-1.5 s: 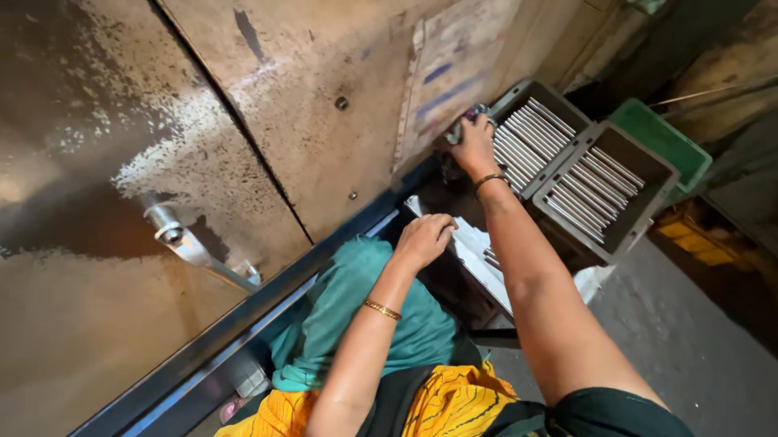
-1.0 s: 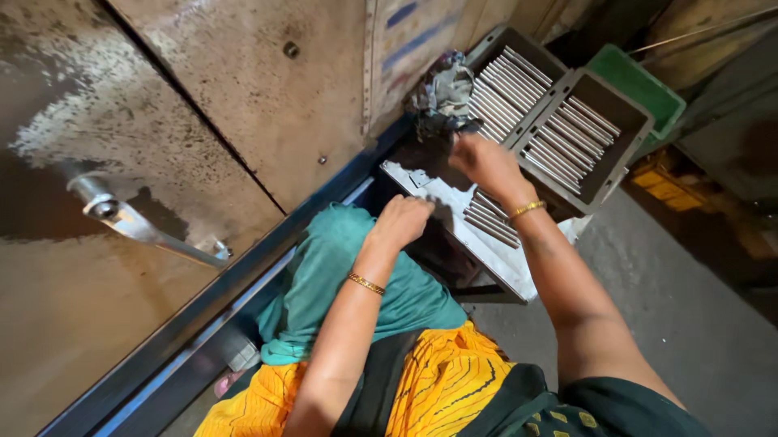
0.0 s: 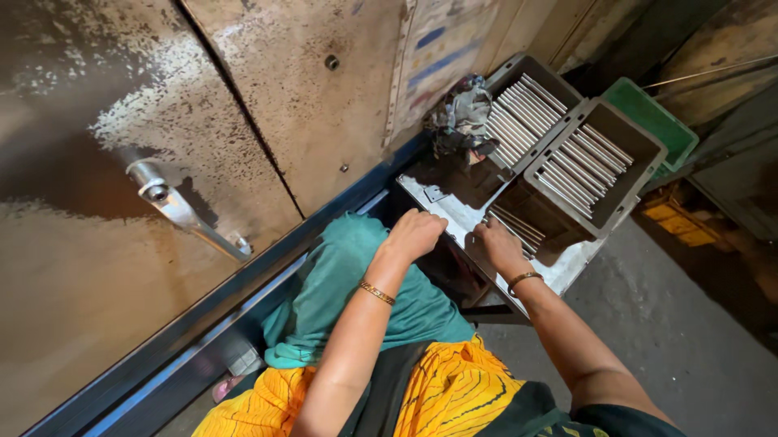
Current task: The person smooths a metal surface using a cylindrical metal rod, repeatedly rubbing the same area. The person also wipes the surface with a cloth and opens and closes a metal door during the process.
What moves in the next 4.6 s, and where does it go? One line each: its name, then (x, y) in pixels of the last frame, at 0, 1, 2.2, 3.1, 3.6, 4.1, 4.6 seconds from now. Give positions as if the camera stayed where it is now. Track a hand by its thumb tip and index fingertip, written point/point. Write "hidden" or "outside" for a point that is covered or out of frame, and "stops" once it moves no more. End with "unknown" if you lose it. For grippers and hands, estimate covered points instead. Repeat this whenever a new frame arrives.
steel rod: hidden (468, 196) (364, 195) (236, 139) (225, 112) (225, 121) (225, 123)
left hand: (434, 229)/(437, 232) (458, 223)/(459, 200) (345, 251)/(349, 245) (184, 158)/(152, 119) (179, 162)/(132, 90) (170, 163)/(128, 94) (172, 163)/(128, 95)
right hand: (475, 241)/(476, 234) (490, 171)/(490, 166) (380, 176)/(370, 158) (189, 155)/(172, 83) (202, 118)/(195, 85) (202, 122)/(192, 96) (203, 121)/(191, 95)

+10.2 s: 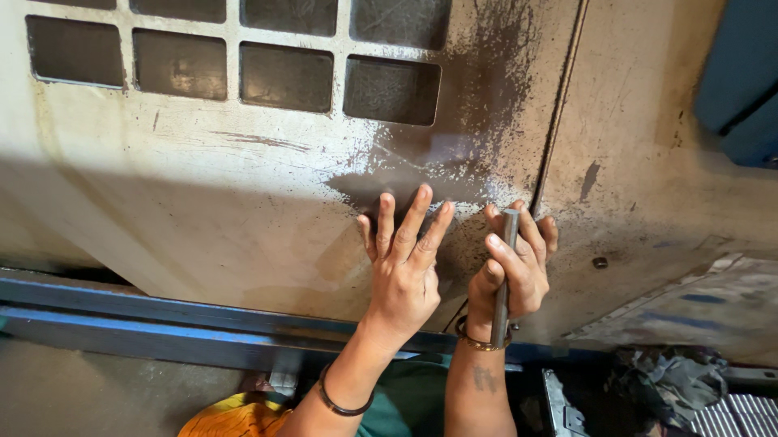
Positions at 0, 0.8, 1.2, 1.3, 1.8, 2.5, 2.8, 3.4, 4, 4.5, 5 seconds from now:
steel rod: (504, 277) (503, 275) (503, 277) (504, 278) (504, 281) (486, 276) (473, 271) (467, 283) stops
left hand: (422, 251)/(452, 208) (421, 251)/(453, 209) (423, 253)/(452, 210) (423, 254)/(453, 210) (425, 251)/(452, 210) (427, 253)/(454, 215) (431, 256)/(450, 220) (423, 268)/(447, 228) (432, 270)/(450, 232) stops
right hand: (494, 266)/(492, 239) (493, 265)/(491, 238) (493, 265)/(491, 239) (494, 265)/(492, 239) (495, 269)/(494, 243) (469, 254)/(470, 234) (449, 247)/(456, 228) (447, 252)/(451, 236) stops

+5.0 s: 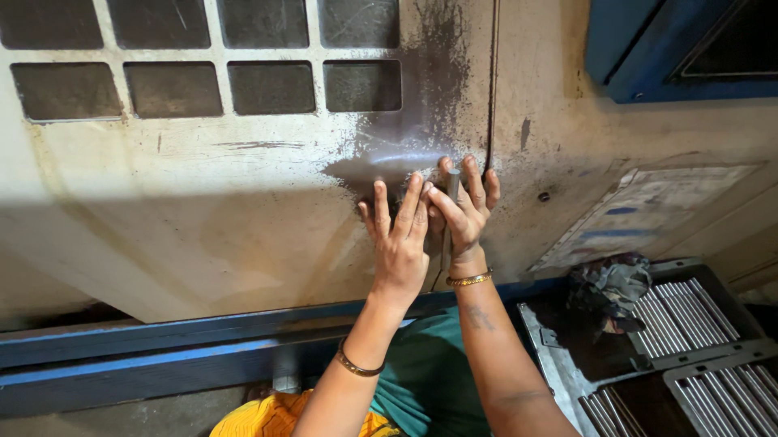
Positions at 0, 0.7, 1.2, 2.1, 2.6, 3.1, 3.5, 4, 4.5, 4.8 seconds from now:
steel rod: (450, 221) (450, 224) (452, 219) (454, 219) (455, 219) (454, 213) (449, 204) (452, 198) (462, 199) (456, 204)
left hand: (415, 223)/(427, 189) (417, 222)/(428, 189) (419, 225)/(432, 190) (423, 220)/(434, 189) (428, 216)/(435, 188) stops
right hand: (431, 201)/(433, 191) (432, 201)/(433, 190) (436, 198)/(437, 188) (437, 198)/(437, 189) (435, 197)/(437, 188) (440, 176)/(439, 182) (431, 174)/(448, 152) (435, 167)/(453, 148) (440, 166)/(459, 153) (437, 176)/(456, 154)

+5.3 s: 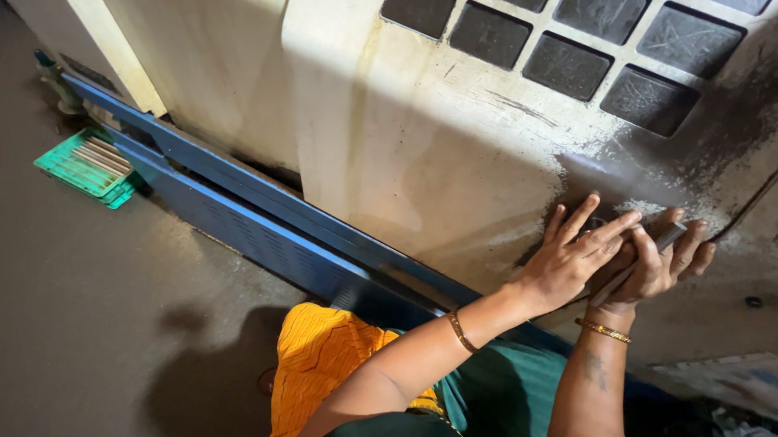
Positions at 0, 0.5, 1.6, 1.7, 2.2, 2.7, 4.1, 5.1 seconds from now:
right hand: (638, 223)/(679, 209) (637, 226)/(647, 224) (634, 232)/(637, 237) (633, 234)/(637, 239) (635, 234)/(637, 241) (634, 237)/(636, 242) (632, 242)/(634, 245) (631, 244)/(633, 246)

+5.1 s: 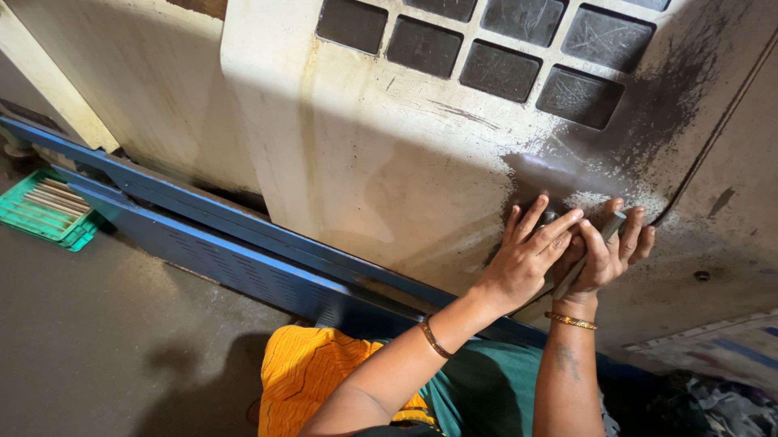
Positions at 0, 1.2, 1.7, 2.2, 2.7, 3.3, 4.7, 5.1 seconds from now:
steel rod: (588, 256) (590, 263) (586, 263) (584, 263) (583, 255) (569, 263) (390, 236) (441, 163)
sliding metal door with grid window: (434, 123) (434, 123) (434, 123) (434, 123) (434, 123) (434, 123) (204, 75) (134, 51)
left hand: (559, 250)/(579, 233) (555, 255)/(580, 234) (557, 258)/(578, 236) (552, 258)/(571, 240) (548, 259)/(569, 242) (541, 263)/(558, 251) (347, 198)/(355, 176) (291, 176)/(302, 154)
right hand: (580, 227)/(582, 228) (583, 234)/(585, 230) (580, 237)/(582, 233) (576, 231)/(581, 229) (573, 235)/(581, 228) (560, 250)/(566, 242) (358, 233)/(362, 200) (405, 155)/(398, 136)

